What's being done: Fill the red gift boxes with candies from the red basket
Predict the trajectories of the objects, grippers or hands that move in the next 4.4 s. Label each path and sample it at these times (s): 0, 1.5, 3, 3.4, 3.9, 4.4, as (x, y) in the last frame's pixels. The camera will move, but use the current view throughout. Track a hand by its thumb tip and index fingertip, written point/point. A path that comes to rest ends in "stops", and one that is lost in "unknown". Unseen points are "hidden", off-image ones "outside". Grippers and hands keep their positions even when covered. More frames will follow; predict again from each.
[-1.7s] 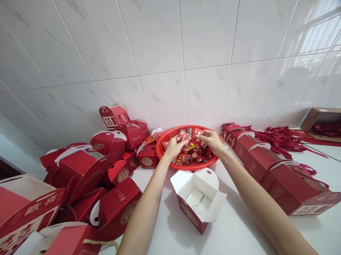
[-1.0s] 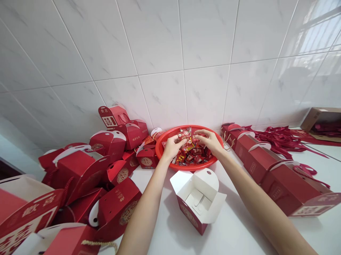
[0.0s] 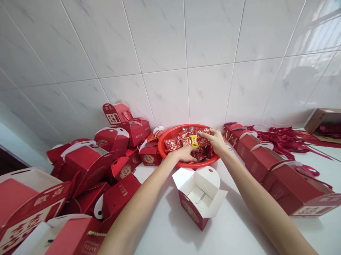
left hand: (196, 162)/(201, 156) (188, 149)/(189, 148) (194, 163)/(193, 164) (197, 164)/(205, 158) (195, 163)/(201, 161) unknown

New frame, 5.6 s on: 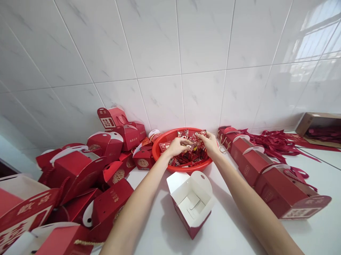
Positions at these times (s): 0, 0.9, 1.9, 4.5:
left hand: (190, 149)/(193, 146) (186, 144)/(189, 139) (191, 166)/(194, 164) (167, 150)/(175, 171)

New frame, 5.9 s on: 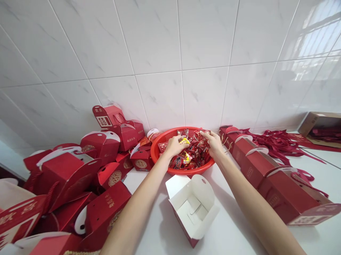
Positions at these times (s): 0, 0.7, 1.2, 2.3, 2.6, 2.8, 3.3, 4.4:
red gift box with white interior: (192, 210) (192, 210) (192, 210) (192, 210) (192, 210) (192, 210) (194, 223) (188, 231)
handful of red and yellow wrapped candies: (202, 140) (197, 139) (201, 139) (202, 140) (203, 139) (206, 135) (199, 177) (187, 236)
left hand: (188, 145)/(186, 144) (190, 141)/(194, 136) (189, 157)/(190, 158) (183, 163)/(189, 162) (186, 152)/(190, 143) (189, 152)/(188, 140) (180, 201)/(177, 188) (170, 219)/(175, 194)
right hand: (200, 133)/(202, 132) (195, 135)/(196, 133) (201, 132)/(205, 131) (201, 132)/(204, 133) (202, 131)/(204, 131) (203, 125)/(205, 125) (189, 180)/(199, 174) (183, 196)/(170, 204)

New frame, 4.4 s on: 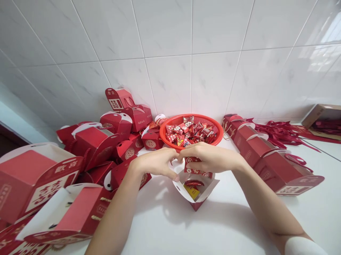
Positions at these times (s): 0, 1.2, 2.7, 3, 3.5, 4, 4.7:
red gift box with white interior: (195, 184) (194, 188) (322, 227) (319, 214) outside stops
red gift box with dark red cord handles: (96, 144) (96, 144) (96, 144) (96, 144) (96, 144) (97, 145) (209, 172)
left hand: (179, 179)/(182, 165) (190, 184)/(191, 173) (195, 176)/(193, 163) (187, 167)/(186, 156) (143, 124)/(140, 114) (113, 137)/(122, 130) (198, 170)/(203, 181)
right hand: (190, 163)/(180, 168) (203, 174)/(198, 168) (322, 238)/(312, 200) (330, 220)/(330, 181) (278, 218)/(277, 175) (221, 192)/(211, 171) (219, 181)/(214, 161)

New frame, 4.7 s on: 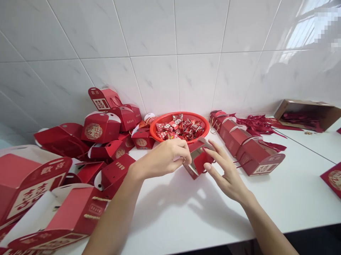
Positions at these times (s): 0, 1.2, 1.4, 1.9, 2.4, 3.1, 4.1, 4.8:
red gift box with dark red cord handles: (196, 159) (192, 175) (182, 171) (181, 172) (180, 172) (182, 167) stops
left hand: (186, 158)/(192, 167) (191, 176)/(186, 174) (184, 178)/(179, 171) (181, 176)/(176, 166) (170, 180)/(169, 164) (171, 170)/(170, 150) (175, 143)/(173, 147) (176, 144)/(180, 145)
right hand: (205, 166)/(200, 150) (210, 162)/(212, 168) (207, 166)/(212, 167) (195, 168)/(195, 168) (191, 180)/(183, 161) (191, 172)/(191, 161) (185, 143)/(182, 139) (188, 142)/(183, 139)

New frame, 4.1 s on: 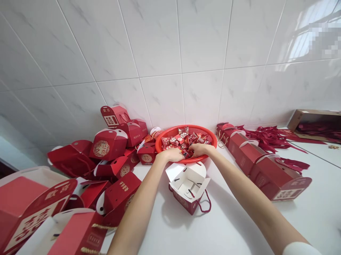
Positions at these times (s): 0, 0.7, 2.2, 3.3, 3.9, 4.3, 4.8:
handful of red wrapped candies: (189, 152) (189, 151) (187, 137) (186, 139) (196, 135) stops
left hand: (182, 159)/(180, 164) (183, 161)/(187, 161) (184, 137)/(186, 139) (184, 137)/(186, 139) (189, 162)/(191, 162) (191, 162)/(191, 155) (186, 160)/(189, 158)
right hand: (192, 159)/(189, 154) (195, 158)/(190, 153) (187, 135)/(188, 131) (185, 142)/(187, 141) (193, 133)/(198, 132) (194, 134)/(195, 131) (193, 134)/(194, 132)

